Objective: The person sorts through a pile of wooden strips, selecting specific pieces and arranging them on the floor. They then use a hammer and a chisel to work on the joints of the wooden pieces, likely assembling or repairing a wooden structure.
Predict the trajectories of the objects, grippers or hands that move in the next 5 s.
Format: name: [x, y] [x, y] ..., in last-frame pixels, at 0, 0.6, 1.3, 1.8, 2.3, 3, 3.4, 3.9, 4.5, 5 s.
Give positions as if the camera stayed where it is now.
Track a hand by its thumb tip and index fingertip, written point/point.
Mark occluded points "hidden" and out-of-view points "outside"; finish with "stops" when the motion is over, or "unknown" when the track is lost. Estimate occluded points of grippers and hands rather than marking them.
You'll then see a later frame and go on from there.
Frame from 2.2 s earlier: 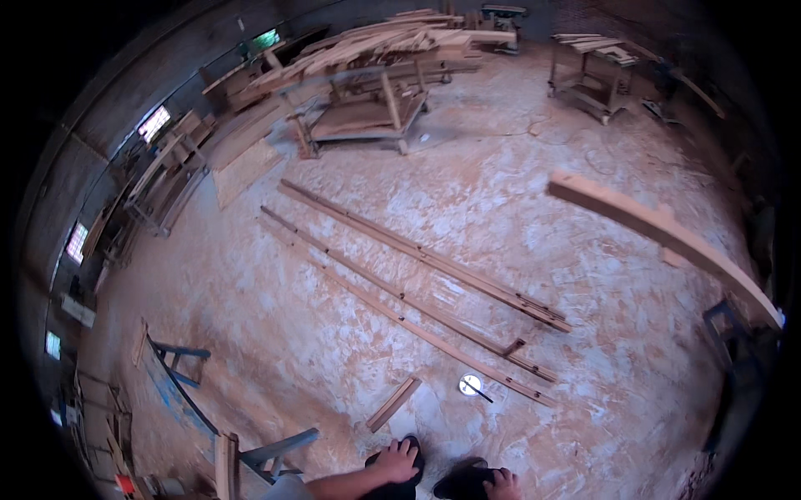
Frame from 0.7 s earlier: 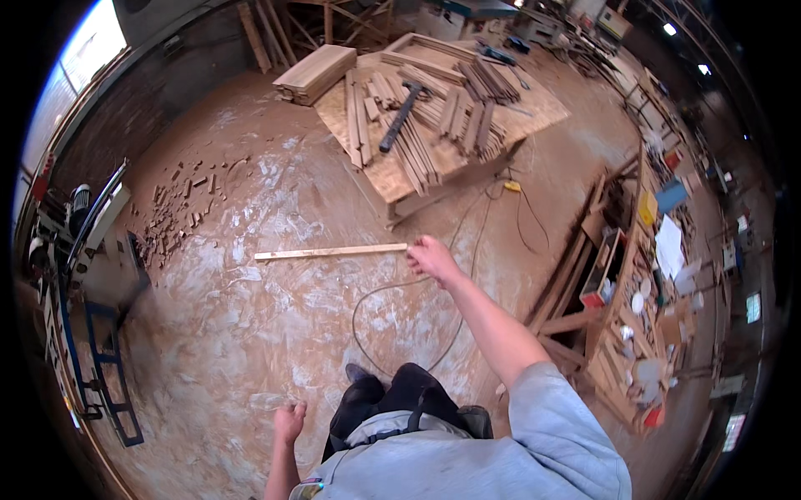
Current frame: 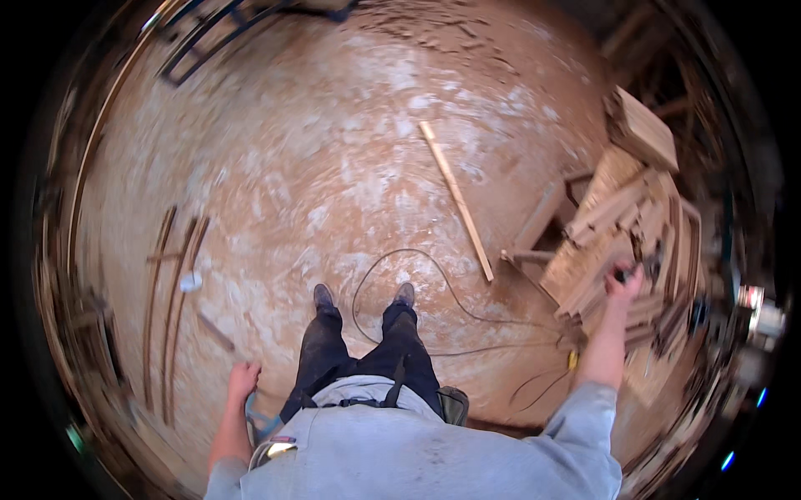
claw hammer with black handle: [635, 269] [531, 288] [194, 324] [166, 295] [134, 241] [134, 254] [133, 254] [132, 253] [135, 251] [192, 228]
left hand: [257, 364]/[256, 375] [287, 369]/[285, 365] [246, 366]/[250, 363] [187, 369]/[195, 371] [161, 261]/[158, 261] [163, 248]/[160, 244] stops
right hand: [638, 264]/[627, 264] [566, 242]/[558, 258] [226, 320]/[230, 310] [176, 293]/[186, 285] [157, 241]/[161, 234] [159, 242]/[158, 235] [157, 241]/[157, 234] [156, 239]/[157, 232] [158, 238]/[161, 231] [218, 223]/[222, 216]

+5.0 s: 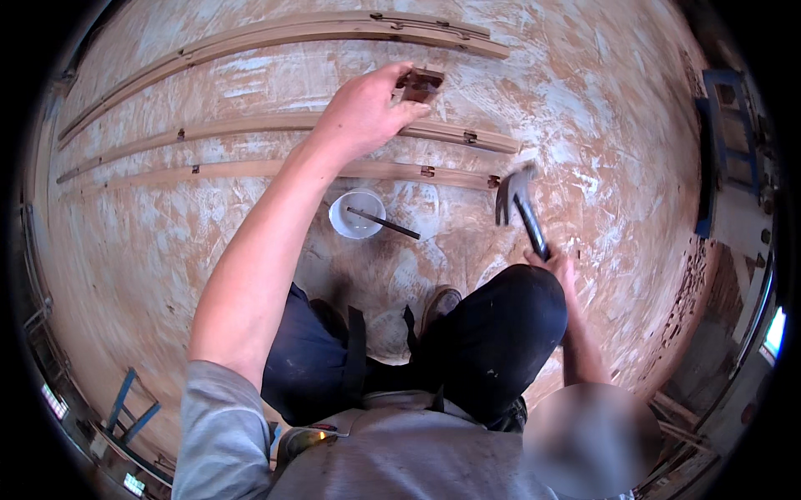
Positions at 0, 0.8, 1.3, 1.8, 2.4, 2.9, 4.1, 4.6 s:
claw hammer with black handle: [528, 222] [421, 273] stops
short grooved wooden strip: [271, 297] [271, 297] [278, 281] [246, 267] [199, 241] [190, 246] [187, 271] [192, 271]
thin dark metal chisel-like tool: [386, 222] [386, 222] [388, 223] [375, 213] [381, 219] [305, 235] [267, 313] [346, 253]
left hand: [424, 108]/[410, 71] [235, 235]/[226, 233] [282, 307]/[268, 296] [246, 296]/[244, 287] [208, 268]/[198, 254] [192, 285]/[167, 270] [196, 315]/[165, 299] [195, 314]/[169, 296]
right hand: [528, 257]/[539, 256] [510, 215]/[505, 182] [421, 233]/[421, 223] [386, 223]/[387, 213] [393, 205]/[394, 218] [431, 229]/[401, 229] [334, 332]/[308, 312] [388, 264]/[378, 245]

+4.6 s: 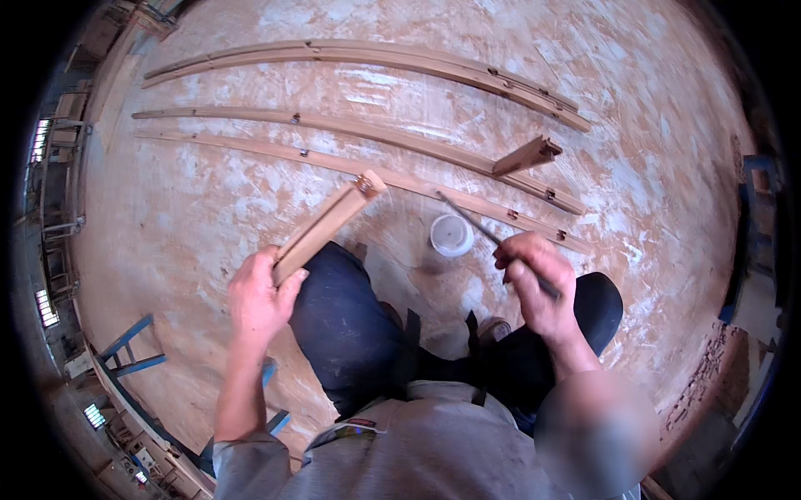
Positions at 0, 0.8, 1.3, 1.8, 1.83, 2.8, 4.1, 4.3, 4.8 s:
short grooved wooden strip: [318, 232] [329, 230] [340, 243] [334, 243] [331, 242] [337, 263] [355, 277] [359, 283] [358, 287]
thin dark metal chisel-like tool: [497, 242] [502, 241] [475, 264] [479, 265] [497, 259] [512, 220] [508, 231] [511, 239] [512, 244]
left hand: [297, 273]/[277, 249] [311, 273]/[289, 249] [319, 281]/[296, 258] [315, 285]/[297, 258] [315, 286]/[298, 258] [326, 312]/[319, 274] [334, 315]/[337, 279] [336, 323]/[341, 286] [335, 331]/[340, 291]
right hand: [507, 264]/[502, 249] [525, 232]/[511, 240] [514, 293]/[498, 274] [527, 284]/[506, 269] [538, 277]/[516, 264] [526, 215]/[511, 220] [553, 225]/[531, 227] [546, 235]/[527, 236] [553, 239]/[533, 240]

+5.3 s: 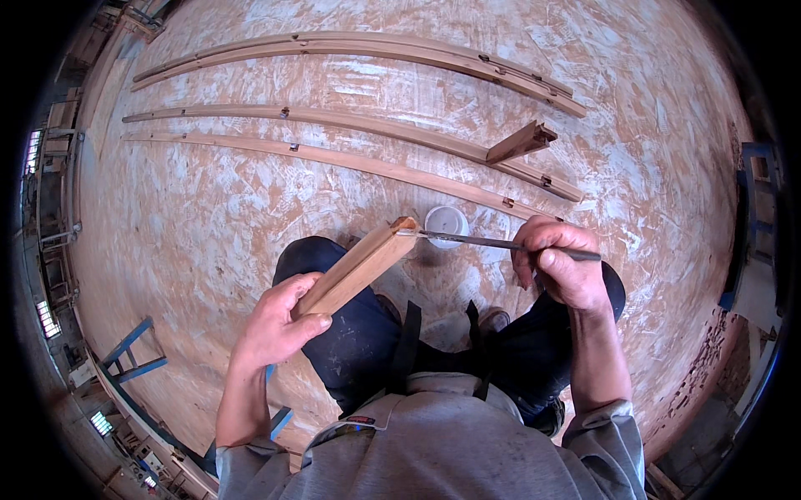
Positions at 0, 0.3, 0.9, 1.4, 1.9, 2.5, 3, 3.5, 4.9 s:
short grooved wooden strip: [347, 278] [347, 275] [353, 288] [360, 289] [360, 288] [361, 284] [360, 291] [356, 296] [317, 171]
thin dark metal chisel-like tool: [506, 244] [509, 241] [529, 228] [474, 266] [485, 275] [505, 235] [504, 233] [502, 233] [509, 227]
left hand: [328, 325]/[325, 282] [327, 321]/[327, 282] [332, 326]/[342, 294] [341, 313]/[365, 304] [342, 306]/[368, 294] [353, 304]/[360, 290] [331, 293]/[383, 302] [328, 295]/[378, 301] [312, 167]/[311, 148]
right hand: [548, 253]/[529, 254] [547, 250]/[530, 252] [579, 228]/[546, 227] [482, 306]/[484, 285] [475, 301]/[480, 279] [528, 240]/[509, 230] [547, 234]/[520, 228] [545, 227]/[519, 223] [537, 218]/[518, 222]

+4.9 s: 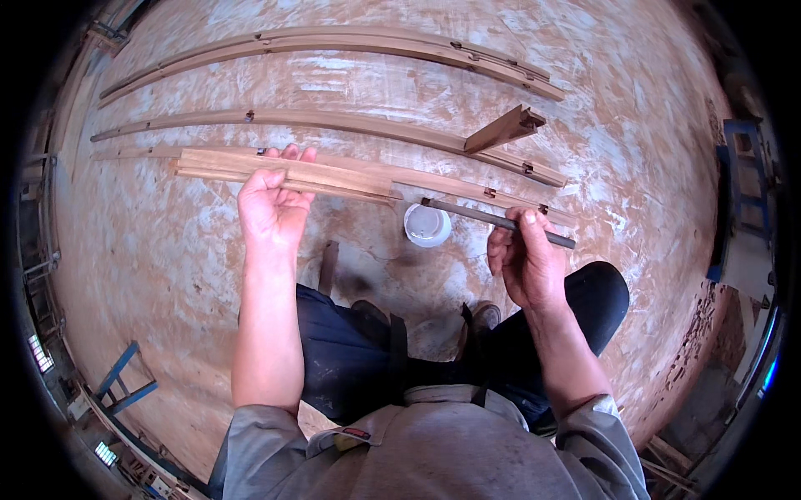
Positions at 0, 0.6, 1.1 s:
short grooved wooden strip: [285, 175] [288, 174] [267, 191]
thin dark metal chisel-like tool: [498, 221] [508, 217] [451, 262]
left hand: [279, 172]/[277, 151] [266, 167]/[274, 148] [210, 166]/[245, 163]
right hand: [529, 210]/[507, 215] [533, 211]/[513, 212] [453, 289]/[450, 268]

